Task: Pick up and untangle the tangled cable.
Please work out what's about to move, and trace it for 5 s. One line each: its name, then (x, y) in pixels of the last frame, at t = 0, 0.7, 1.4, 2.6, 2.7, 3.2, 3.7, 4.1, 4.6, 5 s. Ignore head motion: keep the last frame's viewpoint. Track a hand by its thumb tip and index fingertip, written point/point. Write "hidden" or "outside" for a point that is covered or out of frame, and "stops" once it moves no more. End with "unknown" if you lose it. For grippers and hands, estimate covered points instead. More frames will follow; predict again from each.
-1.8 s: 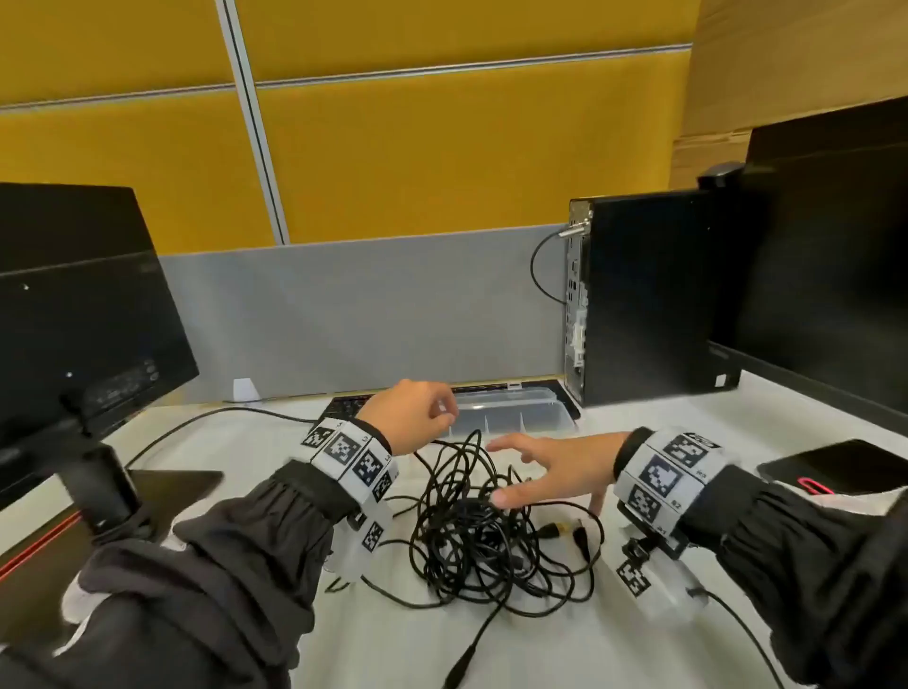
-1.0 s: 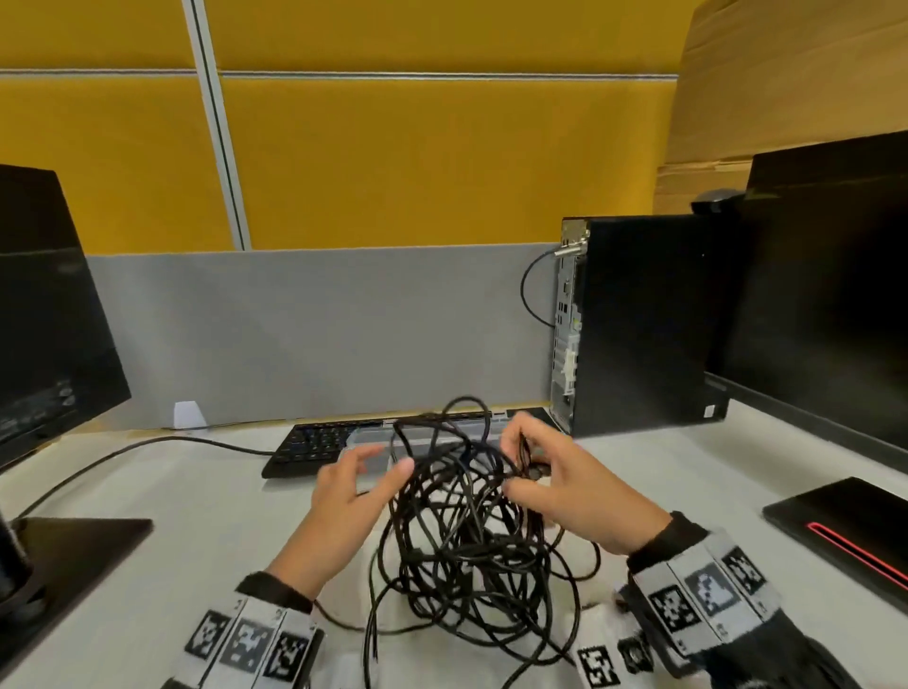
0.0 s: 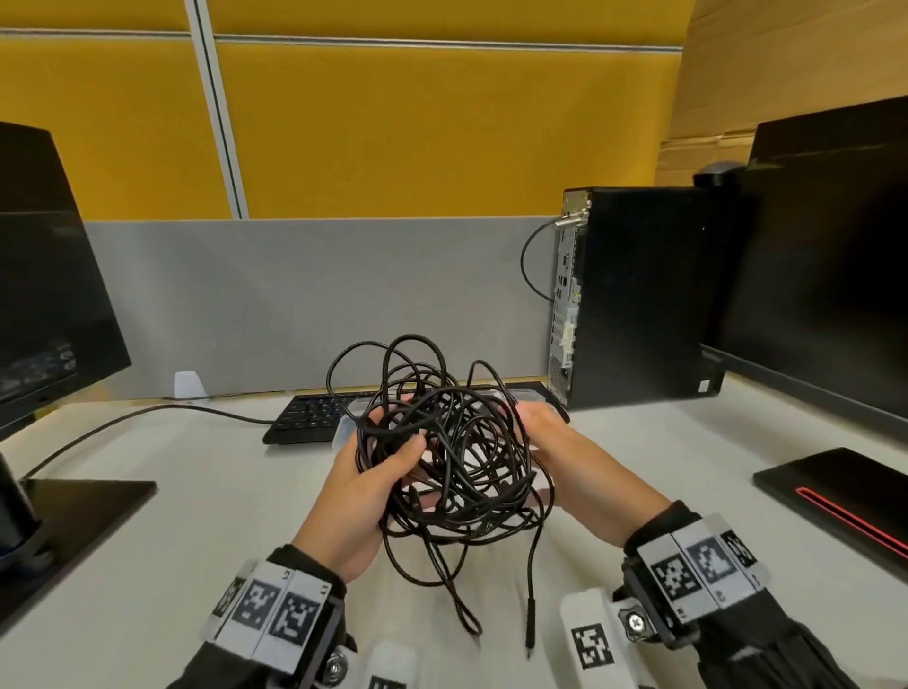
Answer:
tangled black cable bundle: (451, 455) (449, 444) (439, 411) (471, 466) (466, 463) (468, 473) (461, 452) (457, 458) (434, 455) (427, 443)
left hand: (427, 441)/(428, 410) (401, 414)/(418, 421) (396, 403)/(417, 386) (452, 442)/(442, 451) (432, 442)/(434, 447) (430, 441)/(426, 465) (402, 445)/(410, 436) (415, 456)/(410, 440) (385, 408)/(408, 403) (368, 389)/(403, 392)
right hand: (509, 399)/(481, 401) (514, 414)/(501, 419) (513, 440)/(518, 401) (533, 385)/(507, 363) (538, 378)/(511, 347) (494, 407)/(492, 400) (563, 351)/(561, 368) (548, 334)/(542, 369) (579, 375)/(548, 347) (564, 433)/(571, 471)

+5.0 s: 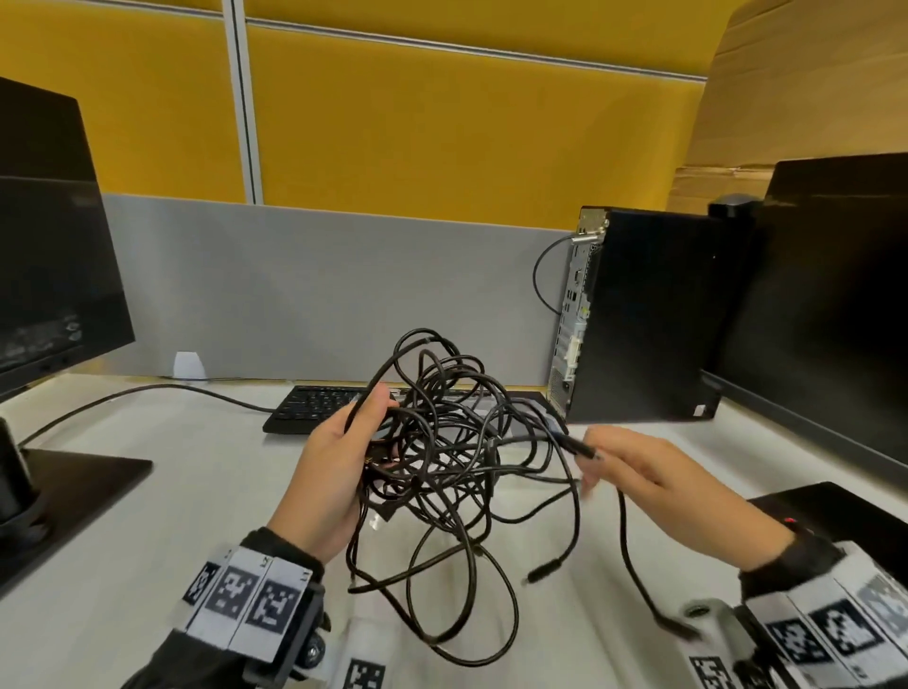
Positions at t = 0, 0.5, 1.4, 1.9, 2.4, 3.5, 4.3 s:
tangled black cable bundle: (443, 448) (442, 451) (457, 533) (415, 545) (430, 566) (446, 560) (511, 525)
left hand: (387, 389)/(418, 395) (397, 385)/(414, 405) (432, 496)/(439, 496) (409, 429)/(418, 431) (444, 450)/(449, 441) (396, 415)/(409, 429) (305, 364)/(327, 453)
right hand: (576, 449)/(578, 487) (558, 403)/(542, 379) (527, 509)/(526, 508) (426, 467)/(409, 445) (421, 458)/(413, 436) (454, 498)/(478, 510) (525, 435)/(537, 466)

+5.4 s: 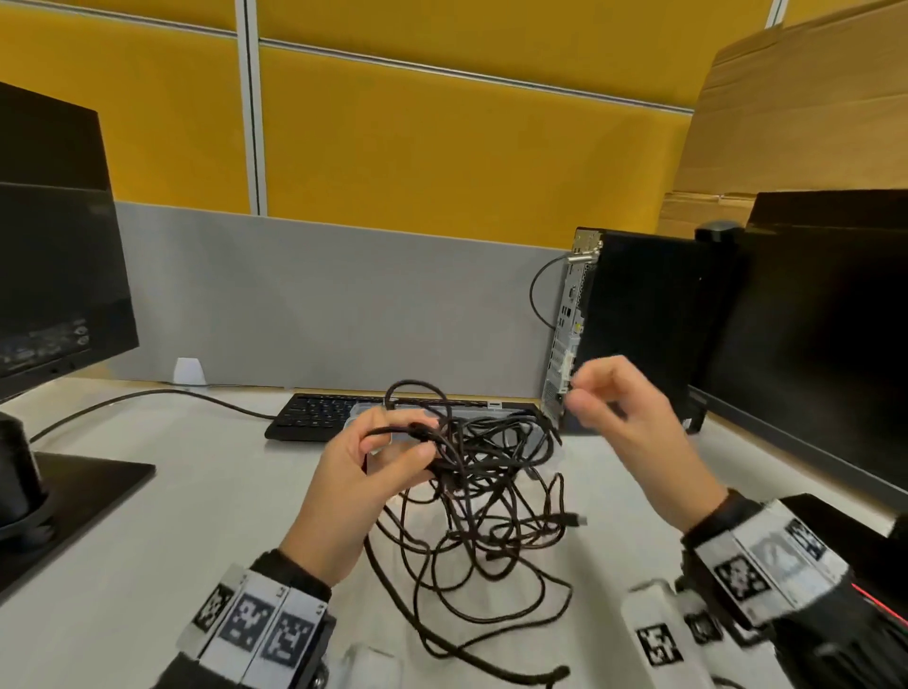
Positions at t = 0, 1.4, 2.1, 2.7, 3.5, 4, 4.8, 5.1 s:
tangled black cable bundle: (480, 476) (458, 468) (454, 490) (464, 516) (482, 531) (493, 531) (489, 542) (495, 553)
left hand: (436, 449)/(435, 429) (386, 413)/(401, 433) (395, 427)/(399, 457) (466, 409)/(458, 450) (422, 381)/(411, 433) (516, 344)/(515, 383) (456, 381)/(456, 418) (474, 382)/(483, 413)
right hand: (556, 398)/(568, 389) (528, 392)/(539, 408) (520, 405)/(526, 437) (611, 339)/(594, 363) (658, 286)/(638, 312) (493, 367)/(481, 282) (647, 351)/(656, 367) (564, 531)/(558, 509)

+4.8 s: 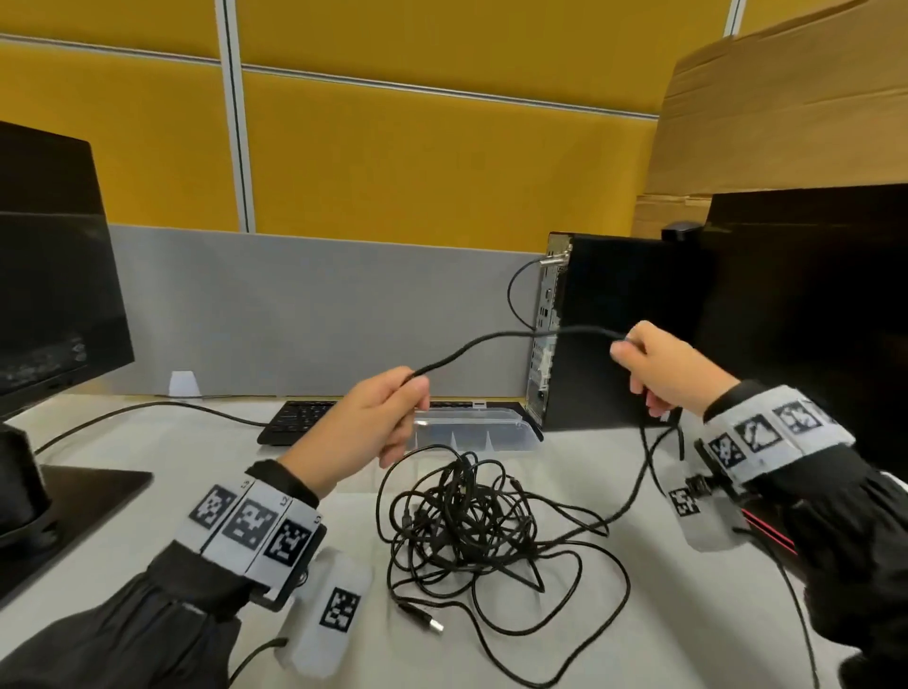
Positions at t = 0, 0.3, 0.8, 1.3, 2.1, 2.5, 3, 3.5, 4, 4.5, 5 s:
tangled black cable bundle: (463, 526) (466, 534) (467, 524) (482, 532) (443, 520) (417, 465) (405, 462) (421, 439) (392, 443) (392, 454) (369, 479)
left hand: (425, 378)/(427, 412) (444, 379)/(453, 407) (490, 461)/(486, 390) (468, 454)/(457, 460) (397, 416)/(402, 441) (319, 389)/(340, 403) (307, 396)/(329, 409) (288, 400)/(310, 410) (260, 403)/(276, 418) (281, 409)/(296, 417) (298, 417)/(275, 427)
right hand: (607, 344)/(616, 359) (524, 509)/(519, 490) (523, 478)/(528, 513) (568, 353)/(550, 351) (466, 383)/(454, 366) (515, 592)/(506, 604) (449, 453)/(452, 463) (519, 433)/(519, 450) (527, 412)/(521, 430) (564, 368)/(563, 382) (455, 395)/(440, 412)

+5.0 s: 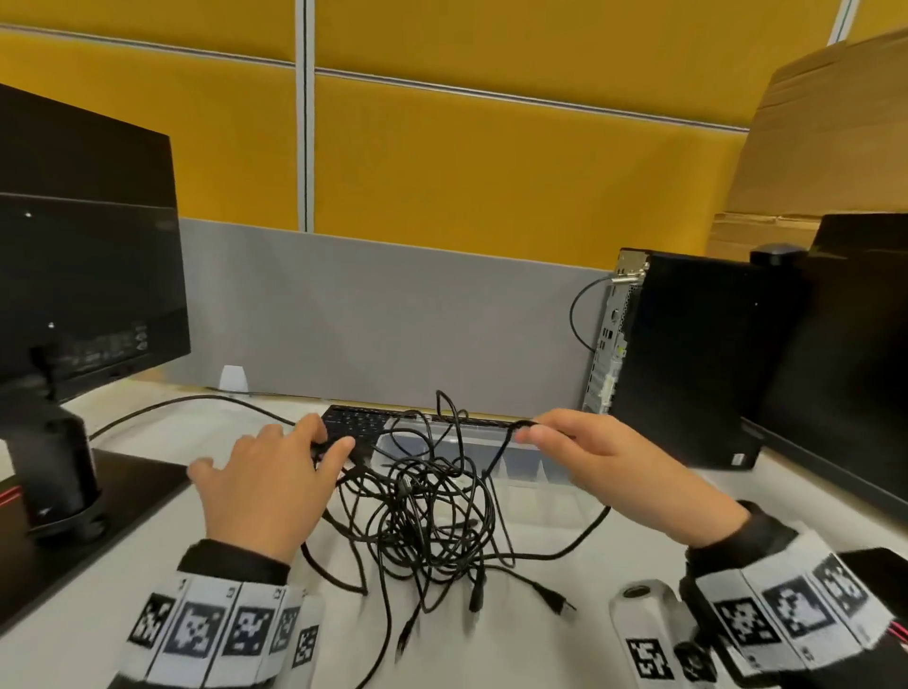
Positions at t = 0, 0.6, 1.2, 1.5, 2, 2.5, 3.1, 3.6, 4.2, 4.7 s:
tangled black cable bundle: (423, 509) (408, 537) (412, 549) (420, 550) (424, 549) (464, 549) (447, 534) (429, 539) (434, 519) (441, 518)
left hand: (350, 431)/(324, 438) (438, 465)/(430, 463) (441, 487)/(427, 483) (444, 478)/(436, 481) (437, 488)/(424, 481) (441, 499)/(436, 503) (435, 453)/(426, 455) (411, 457)/(399, 471) (409, 453)/(400, 462) (424, 464)/(416, 445)
right hand: (527, 425)/(507, 442) (646, 333)/(618, 350) (503, 398)/(529, 444) (571, 370)/(568, 356) (470, 443)/(499, 476) (584, 376)/(573, 406) (445, 483)/(473, 495) (593, 321)/(596, 368) (520, 462)/(516, 382) (429, 448)/(445, 455)

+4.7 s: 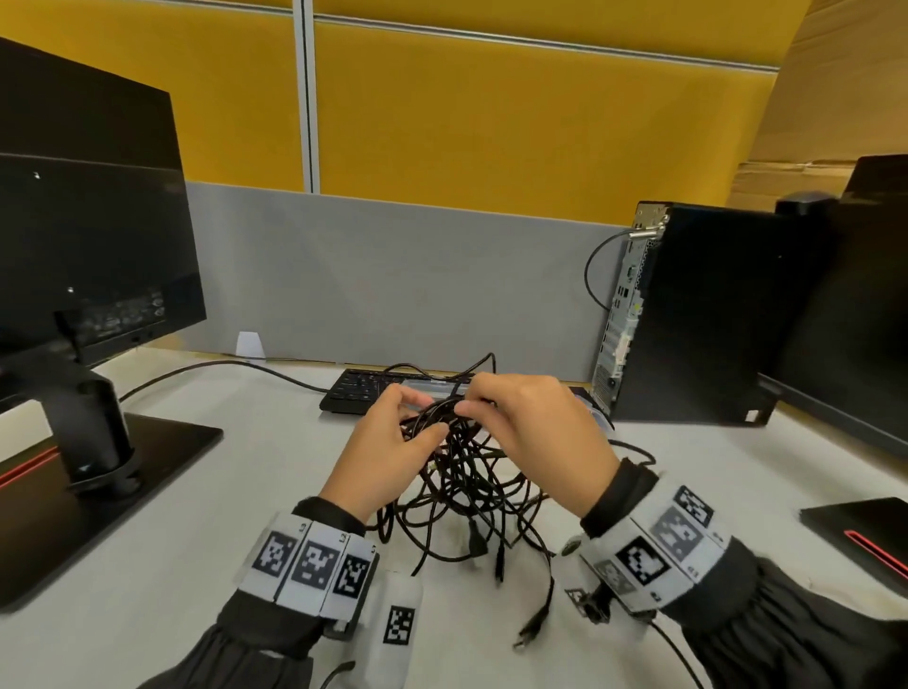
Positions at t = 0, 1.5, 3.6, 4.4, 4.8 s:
tangled black cable bundle: (461, 469) (443, 368) (519, 452) (523, 435) (528, 447)
left hand: (443, 420)/(435, 401) (374, 351)/(383, 345) (504, 428)/(501, 400) (494, 429)/(492, 383) (511, 462)/(502, 404)
right hand: (449, 402)/(464, 410) (534, 386)/(523, 429) (529, 424)/(511, 430) (566, 375)/(539, 386) unknown

